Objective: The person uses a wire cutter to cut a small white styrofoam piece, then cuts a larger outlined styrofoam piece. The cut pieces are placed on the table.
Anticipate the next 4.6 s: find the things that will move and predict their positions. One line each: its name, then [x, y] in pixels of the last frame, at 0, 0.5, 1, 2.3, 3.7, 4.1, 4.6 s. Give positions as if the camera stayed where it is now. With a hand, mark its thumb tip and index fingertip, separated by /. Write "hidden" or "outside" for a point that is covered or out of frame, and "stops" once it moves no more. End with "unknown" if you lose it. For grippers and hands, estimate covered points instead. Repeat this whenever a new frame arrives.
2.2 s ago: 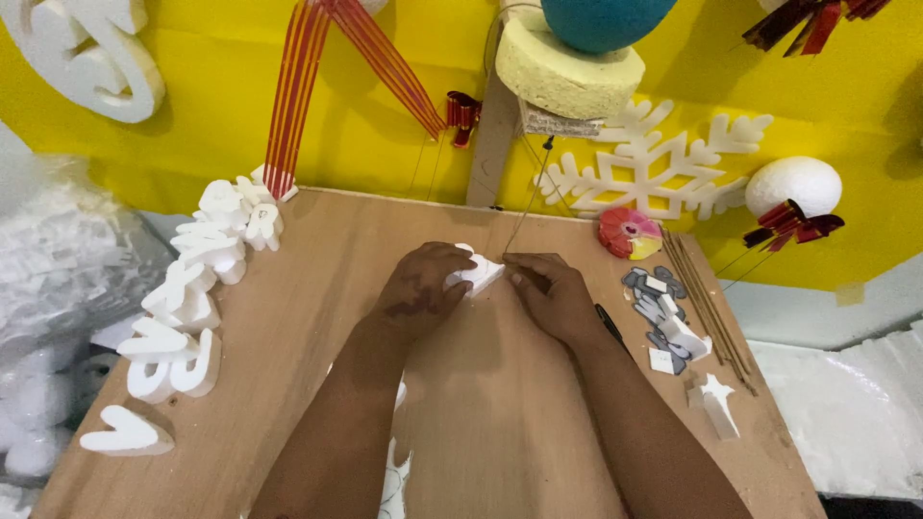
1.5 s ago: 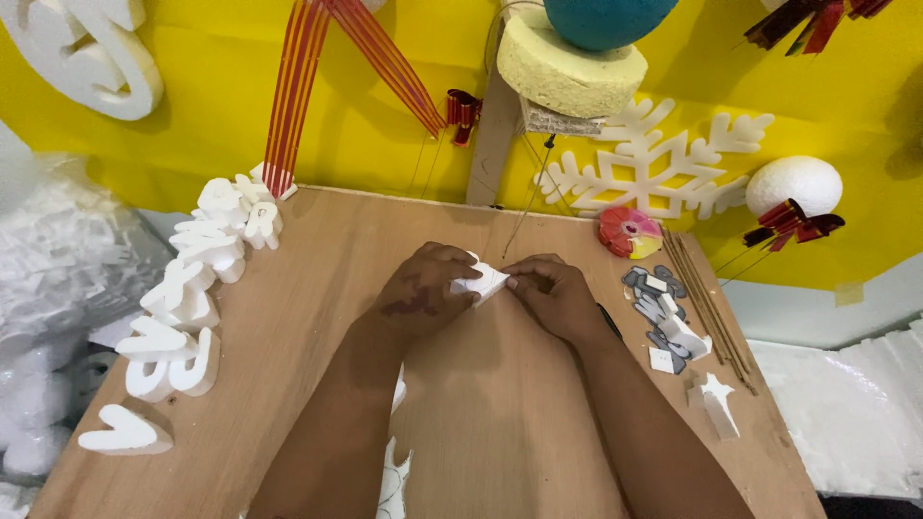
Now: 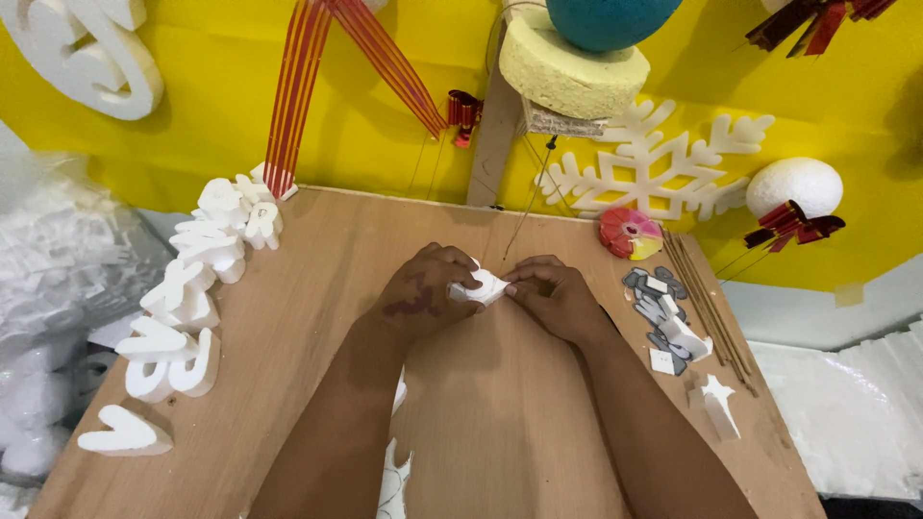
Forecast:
left hand: [473, 302]/[477, 285] [474, 308]/[475, 290] [473, 308]/[476, 292] [471, 312]/[474, 298] [468, 320]/[472, 306] stops
right hand: [507, 291]/[506, 280] [507, 294]/[506, 281] [505, 295]/[504, 283] [505, 303]/[504, 289] [504, 309]/[501, 295] stops

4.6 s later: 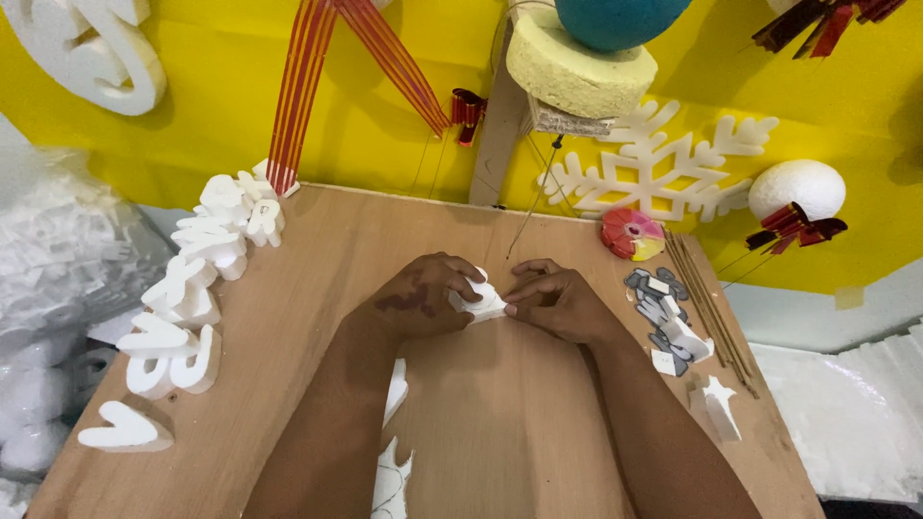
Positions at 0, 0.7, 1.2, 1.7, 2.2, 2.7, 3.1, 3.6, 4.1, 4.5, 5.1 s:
white styrofoam piece with letter outline: [480, 300] [477, 310] [476, 311] [476, 319] [469, 287] [454, 267] [471, 276] [476, 280] stops
wedge-shaped styrofoam offcut: hidden hidden hidden [551, 329] [621, 279] stops
left hand: [467, 319]/[477, 302] [470, 335]/[478, 305] [471, 353]/[466, 288] [466, 346]/[463, 304] [471, 317]/[466, 268] [444, 300]/[438, 251] [464, 301]/[467, 253] [471, 299]/[475, 255] stops
right hand: [506, 314]/[504, 298] [507, 324]/[508, 314] [511, 343]/[506, 320] [566, 339]/[563, 326] [624, 285]/[630, 267] [562, 256]/[549, 234] [527, 269]/[516, 254] [523, 274]/[514, 257] [520, 274]/[511, 264] stops

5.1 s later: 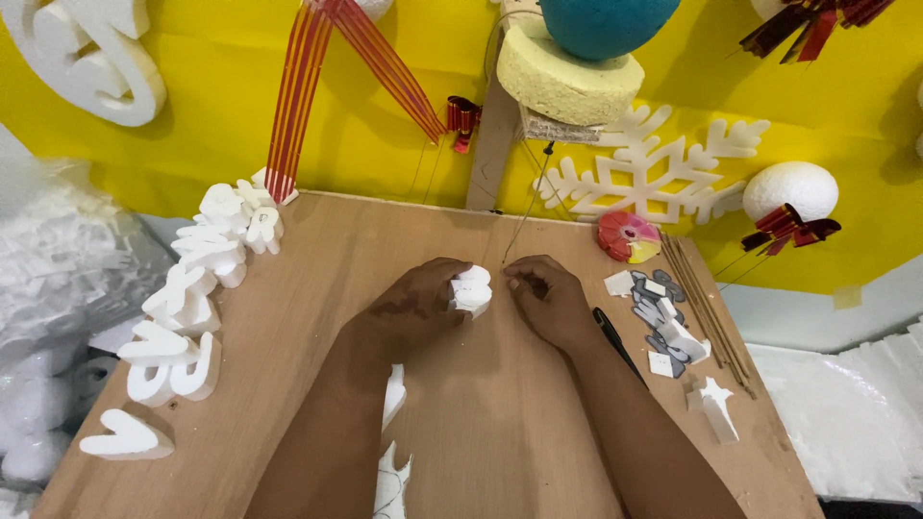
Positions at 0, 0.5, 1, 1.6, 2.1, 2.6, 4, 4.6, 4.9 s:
white styrofoam piece with letter outline: [472, 290] [473, 290] [472, 291] [465, 283] [471, 280] [446, 258] [467, 275] stops
tiny styrofoam sliver: hidden hidden hidden hidden hidden hidden [503, 272] [561, 255] [589, 246]
left hand: [464, 307]/[471, 261] [468, 307]/[477, 264] [470, 308]/[481, 263] [458, 298]/[466, 257] [463, 296]/[470, 257] [437, 285]/[436, 233] [466, 285]/[459, 256] [464, 289]/[459, 259] [462, 291]/[451, 255]
right hand: [515, 281]/[506, 272] [514, 281]/[505, 270] [516, 281]/[505, 272] [499, 293]/[486, 281] [494, 284]/[489, 283] [581, 246]/[583, 239] [525, 277]/[508, 265] [515, 284]/[507, 274] [601, 255]/[596, 249]

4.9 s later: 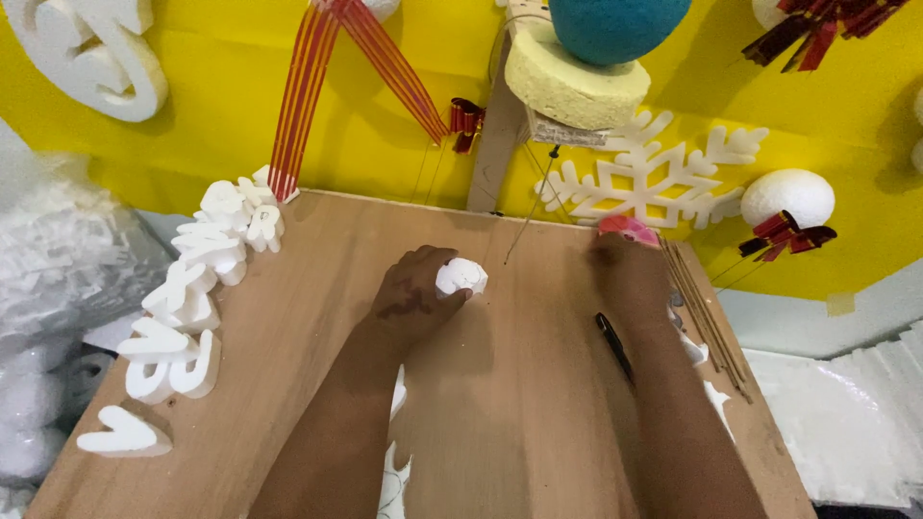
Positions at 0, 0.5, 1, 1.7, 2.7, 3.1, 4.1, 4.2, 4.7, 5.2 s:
white styrofoam piece with letter outline: [461, 277] [464, 275] [468, 274] [475, 282] [475, 286] [475, 287] stops
tiny styrofoam sliver: [590, 247] [637, 234] [613, 252] [580, 279] stops
left hand: [462, 289]/[452, 254] [464, 288]/[454, 255] [465, 283]/[458, 252] [476, 294]/[471, 263] [475, 299]/[472, 267] [473, 300]/[472, 269] [472, 307]/[470, 274] stops
right hand: [601, 256]/[596, 250] [637, 235]/[643, 224] [562, 259]/[554, 238] [519, 283]/[497, 269] [518, 288]/[497, 274] [517, 291]/[499, 277] [516, 293]/[499, 282] stops

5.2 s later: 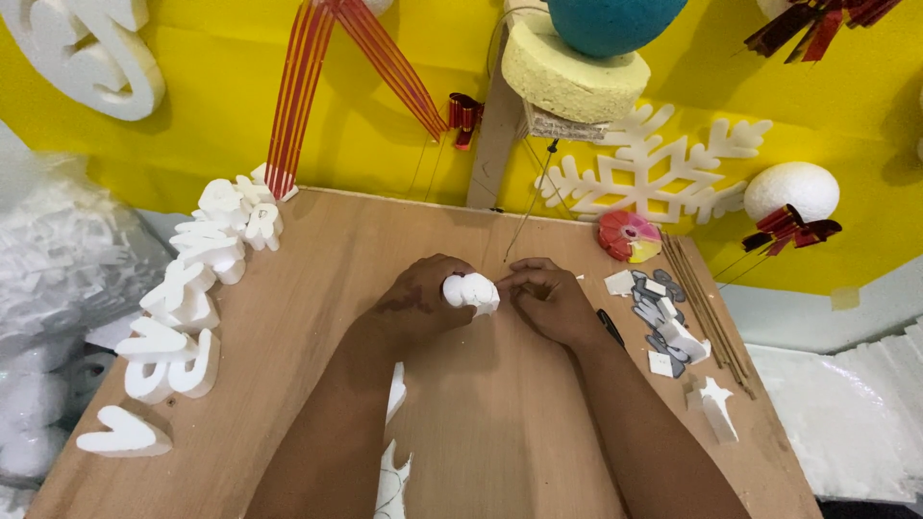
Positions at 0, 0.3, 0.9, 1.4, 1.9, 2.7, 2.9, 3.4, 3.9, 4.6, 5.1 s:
white styrofoam piece with letter outline: [472, 293] [471, 293] [471, 296] [471, 297] [472, 297] [472, 300] [472, 300] [473, 304] [468, 301] [450, 280] [468, 287]
small curved styrofoam offcut: hidden hidden hidden hidden hidden hidden hidden [507, 298] [503, 290] [588, 270] [587, 266]
left hand: [470, 312]/[471, 277] [469, 310]/[472, 276] [474, 313]/[477, 279] [474, 317]/[478, 281] [469, 320]/[475, 283] [469, 318]/[477, 282] [468, 320]/[478, 283] [473, 321]/[485, 286] [470, 321]/[487, 286] [428, 285]/[462, 260] [468, 296]/[480, 270]
right hand: [516, 294]/[500, 284] [516, 296]/[500, 285] [517, 298]/[498, 287] [516, 297]/[498, 287] [526, 287]/[505, 273] [524, 286]/[506, 273] [524, 287]/[505, 274] [525, 286]/[507, 273] [512, 293]/[505, 278] [579, 255]/[580, 241] [532, 281]/[522, 258]

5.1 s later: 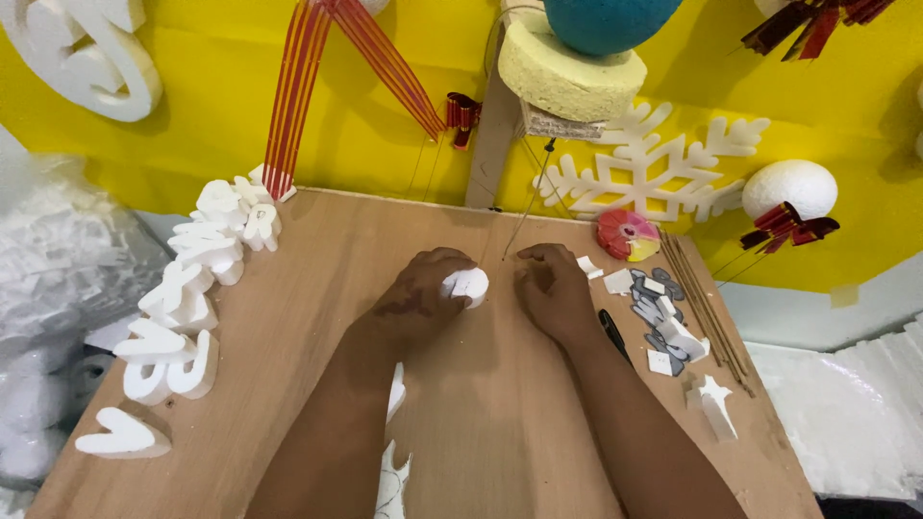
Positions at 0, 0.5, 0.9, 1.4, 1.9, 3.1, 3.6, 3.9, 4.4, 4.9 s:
white styrofoam piece with letter outline: [466, 285] [467, 290] [468, 293] [466, 298] [455, 248] [476, 274] [483, 282] stops
left hand: [465, 295]/[477, 269] [468, 296]/[481, 268] [468, 301]/[483, 273] [458, 311]/[480, 285] [437, 279]/[428, 241] [465, 289]/[473, 264] [473, 298]/[481, 272] [476, 300]/[481, 269] stops

